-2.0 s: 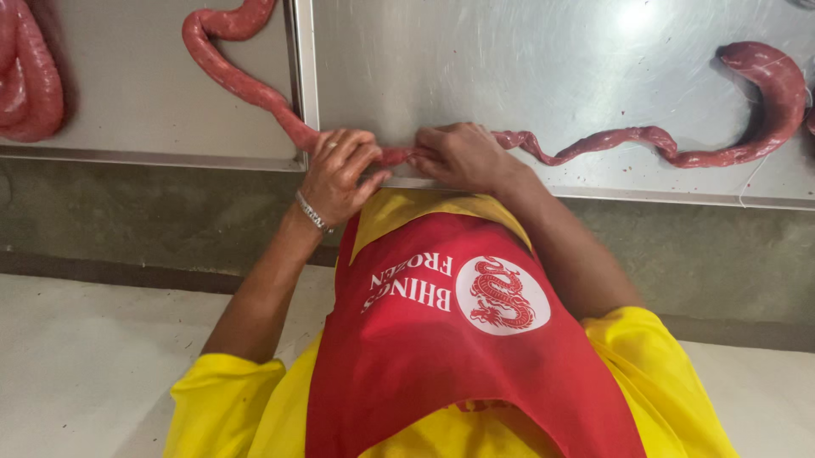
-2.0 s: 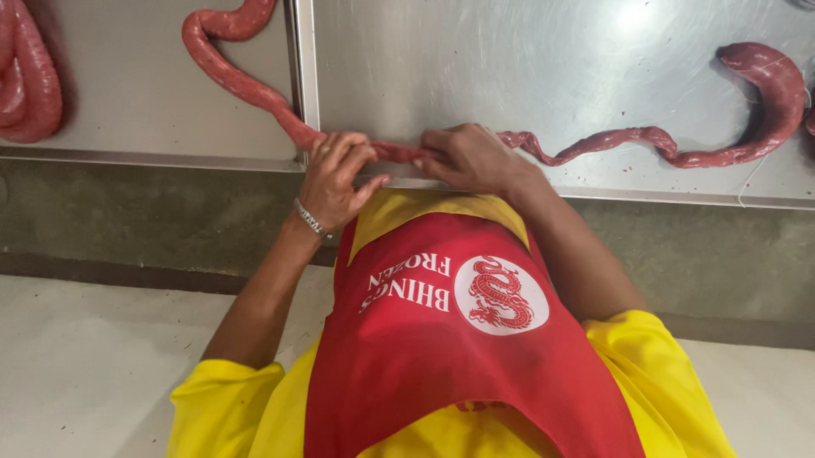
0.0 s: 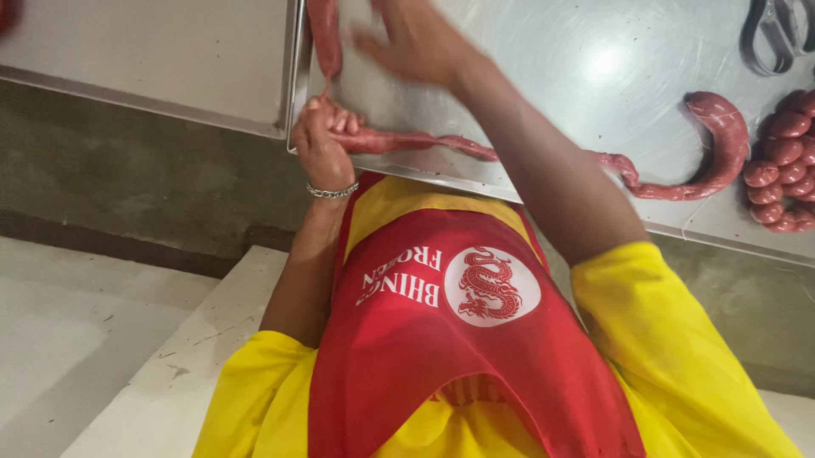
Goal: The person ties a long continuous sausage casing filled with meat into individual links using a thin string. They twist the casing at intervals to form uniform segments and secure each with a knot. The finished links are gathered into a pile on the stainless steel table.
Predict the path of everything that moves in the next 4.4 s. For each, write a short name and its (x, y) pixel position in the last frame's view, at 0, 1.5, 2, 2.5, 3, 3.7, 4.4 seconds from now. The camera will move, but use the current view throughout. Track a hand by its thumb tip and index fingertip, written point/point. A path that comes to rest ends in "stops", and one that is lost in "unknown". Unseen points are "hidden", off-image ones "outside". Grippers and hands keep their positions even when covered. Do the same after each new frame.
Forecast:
long meat-filled sausage casing: (376, 140) (403, 155) (415, 167) (414, 185) (402, 185) (404, 139) (380, 126)
left hand: (313, 101)/(329, 122) (333, 83)/(339, 127) (314, 99)/(322, 135) (289, 130)/(288, 170) (230, 135)/(244, 178) (189, 76)/(150, 89) (426, 187)/(429, 148)
right hand: (375, 49)/outside (437, 145)/(453, 151) (482, 154)/(499, 171) (518, 161)/(534, 181) (549, 165)/(561, 188) (461, 176)/(470, 162) (547, 187)/(575, 165)

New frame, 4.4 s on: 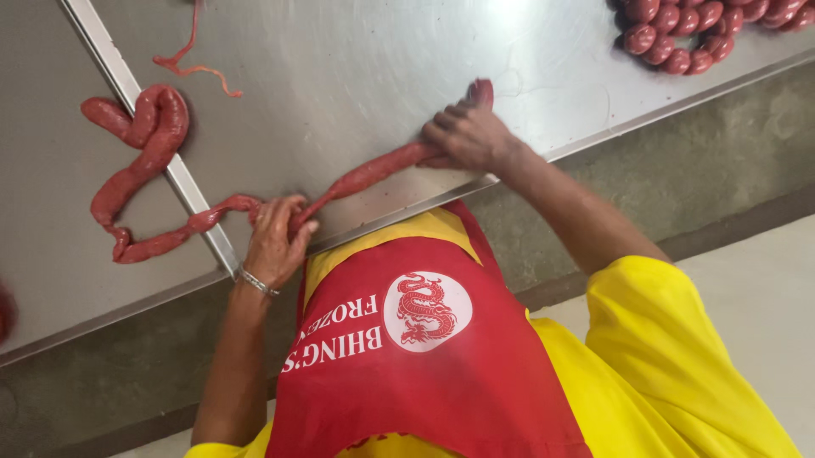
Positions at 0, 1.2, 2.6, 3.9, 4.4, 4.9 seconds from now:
long meat-filled sausage casing: (239, 202) (193, 228) (188, 229) (187, 237) (203, 217) (189, 221)
thin white string: (606, 108) (606, 108) (518, 145) (504, 100) (460, 139) (505, 129)
left hand: (318, 225)/(299, 193) (325, 207)/(319, 202) (381, 142)/(392, 155) (407, 150)/(396, 140) (404, 155)/(411, 162) (378, 142)/(399, 157)
right hand: (424, 165)/(434, 134) (536, 137)/(556, 96) (529, 131)/(526, 103) (491, 135)/(516, 88) (554, 129)/(576, 94) (613, 93)/(601, 98)

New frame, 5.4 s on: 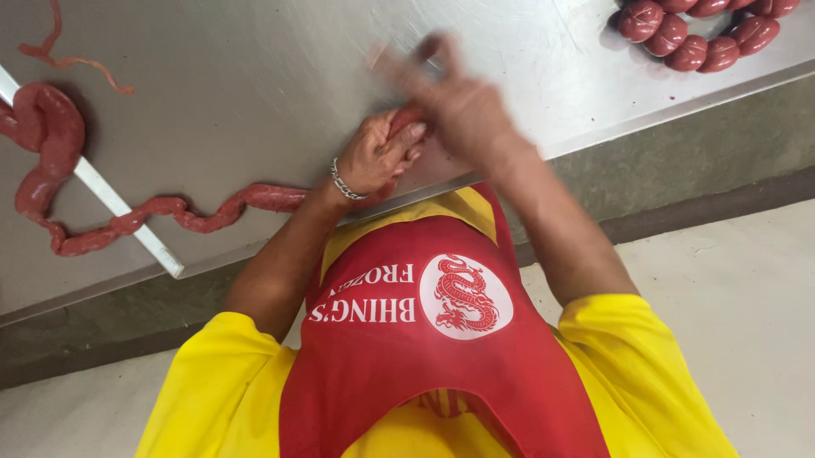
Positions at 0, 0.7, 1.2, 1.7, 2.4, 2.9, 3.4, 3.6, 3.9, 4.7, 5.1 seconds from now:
long meat-filled sausage casing: (195, 223) (201, 222) (190, 245) (210, 222) (215, 215) (219, 223) (225, 226) (213, 238) (208, 227) (231, 230) (233, 231)
thin white string: (580, 151) (614, 194) (587, 202) (520, 162) (579, 136) (555, 98) (547, 106) (532, 117) (590, 138) (607, 114) (576, 169)
left hand: (421, 126)/(429, 132) (411, 106)/(417, 134) (390, 128)/(397, 106) (397, 125)/(394, 126) (399, 109)/(409, 124) (407, 119)/(415, 140) (409, 120)/(417, 140) (401, 125)/(421, 126) (377, 93)/(400, 106) (385, 96)/(401, 117) (388, 97)/(405, 129)
right hand: (443, 94)/(394, 41) (563, 214)/(559, 206) (597, 210)/(593, 217) (545, 154)/(538, 132) (497, 78)/(479, 13) (431, 121)/(406, 77) (432, 115)/(408, 76) (427, 119)/(441, 49) (495, 144)/(492, 145) (427, 20)/outside (460, 158)/(452, 108)

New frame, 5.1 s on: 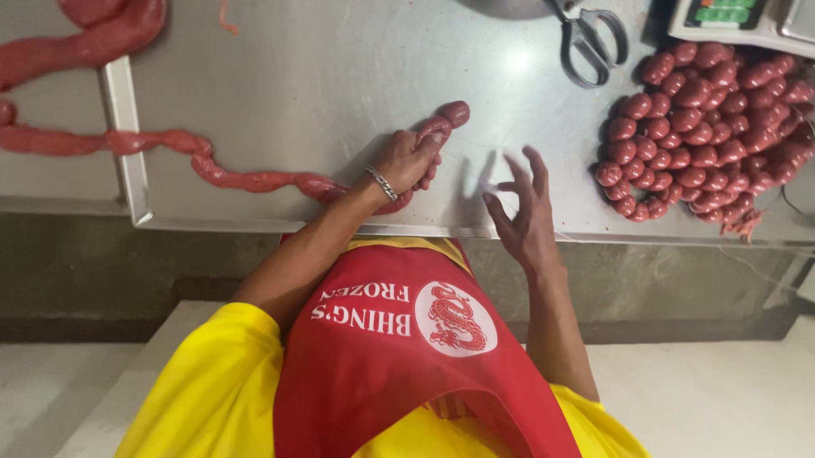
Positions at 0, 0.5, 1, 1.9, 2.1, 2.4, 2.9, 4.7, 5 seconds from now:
long meat-filled sausage casing: (225, 178) (231, 176) (232, 171) (249, 177) (252, 171) (247, 165) (250, 168) (257, 149) (258, 158)
thin white string: (567, 237) (610, 268) (549, 196) (513, 226) (487, 172) (598, 206) (602, 239) (557, 251) (572, 287)
left hand: (436, 135)/(434, 165) (437, 133)/(435, 161) (425, 133)/(431, 149) (457, 176)/(434, 134) (437, 152)/(428, 153) (429, 146)/(425, 156) (425, 139)/(421, 164) (406, 141)/(405, 157) (397, 123)/(403, 143)
right hand: (480, 201)/(495, 162) (670, 285)/(674, 271) (620, 249)/(618, 250) (576, 242)/(574, 225) (507, 186)/(524, 140) (450, 134)/(455, 88) (642, 266)/(634, 261) (521, 270)/(511, 266) (505, 279)/(501, 283)

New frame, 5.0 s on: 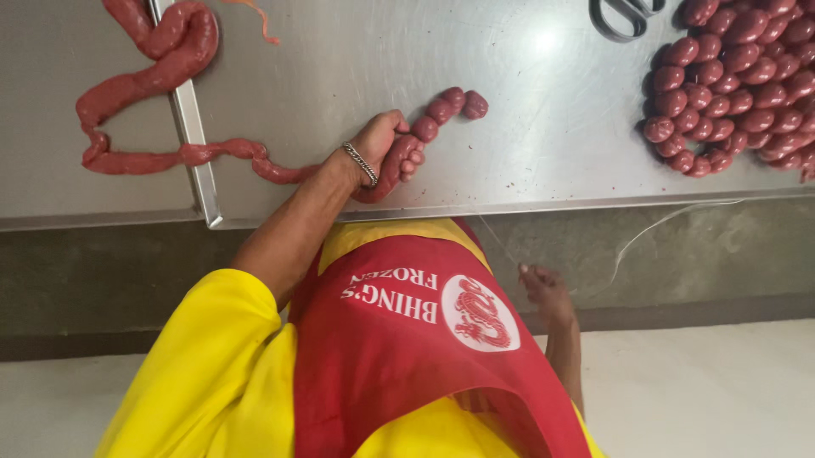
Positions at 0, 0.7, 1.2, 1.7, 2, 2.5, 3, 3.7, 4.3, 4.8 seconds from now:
long meat-filled sausage casing: (278, 174) (297, 167) (305, 158) (321, 159) (314, 150) (316, 149) (317, 153) (315, 151) (311, 162) (338, 168)
thin white string: (611, 274) (592, 209) (560, 271) (685, 235) (616, 184) (562, 225) (520, 257) (484, 211) (516, 277) (438, 177)
left hand: (407, 124)/(415, 144) (411, 143)/(410, 166) (417, 144)/(417, 160) (423, 177)/(422, 150) (413, 159)/(405, 175) (411, 146)/(407, 171) (398, 145)/(397, 160) (395, 149)/(388, 159) (387, 140)/(382, 149) (414, 171)/(412, 188)
right hand: (537, 271)/(534, 275) (424, 206)/(401, 167) (524, 302)/(519, 296) (616, 237)/(611, 229) (432, 145)/(410, 104) (594, 274)/(581, 270) (556, 272)/(546, 271) (554, 234)/(568, 203) (538, 293)/(541, 308) (491, 116)/(496, 108)

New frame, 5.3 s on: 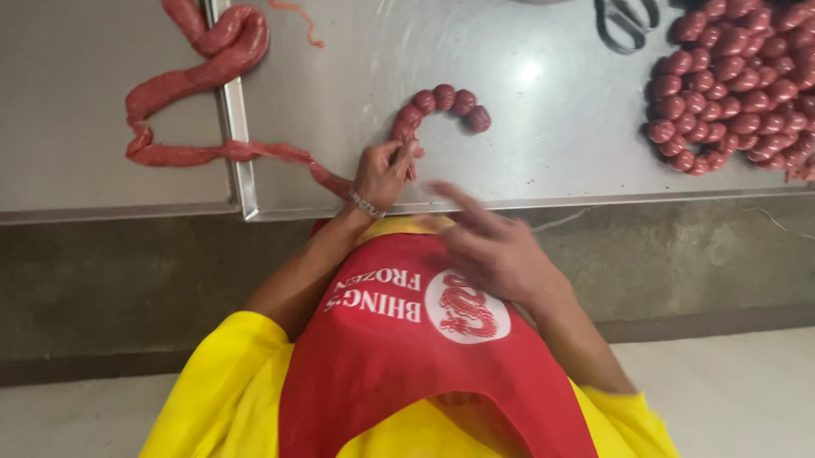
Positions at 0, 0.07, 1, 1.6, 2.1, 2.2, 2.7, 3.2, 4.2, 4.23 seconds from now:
long meat-filled sausage casing: (321, 174) (323, 180) (315, 168) (311, 171) (324, 151) (332, 147) (365, 190) (334, 157) (336, 180) (334, 183)
thin white string: (560, 221) (569, 223) (505, 230) (482, 233) (506, 209) (511, 204) (538, 177) (513, 164) (589, 231) (584, 230)
left hand: (405, 142)/(414, 160) (401, 140)/(411, 157) (390, 147)/(398, 161) (399, 155)/(401, 171) (393, 209)/(389, 159) (396, 206)/(386, 172) (447, 177)/(427, 180) (410, 182)/(392, 160) (456, 176)/(444, 129) (459, 170)/(448, 129)
right hand: (455, 251)/(435, 228) (494, 234)/(492, 210) (586, 195)/(578, 209) (504, 247)/(502, 251) (511, 150)/(563, 109) (490, 138)/(522, 88) (549, 91)/(541, 51) (513, 187)/(537, 161) (654, 247)/(652, 232) (637, 237)/(640, 219)

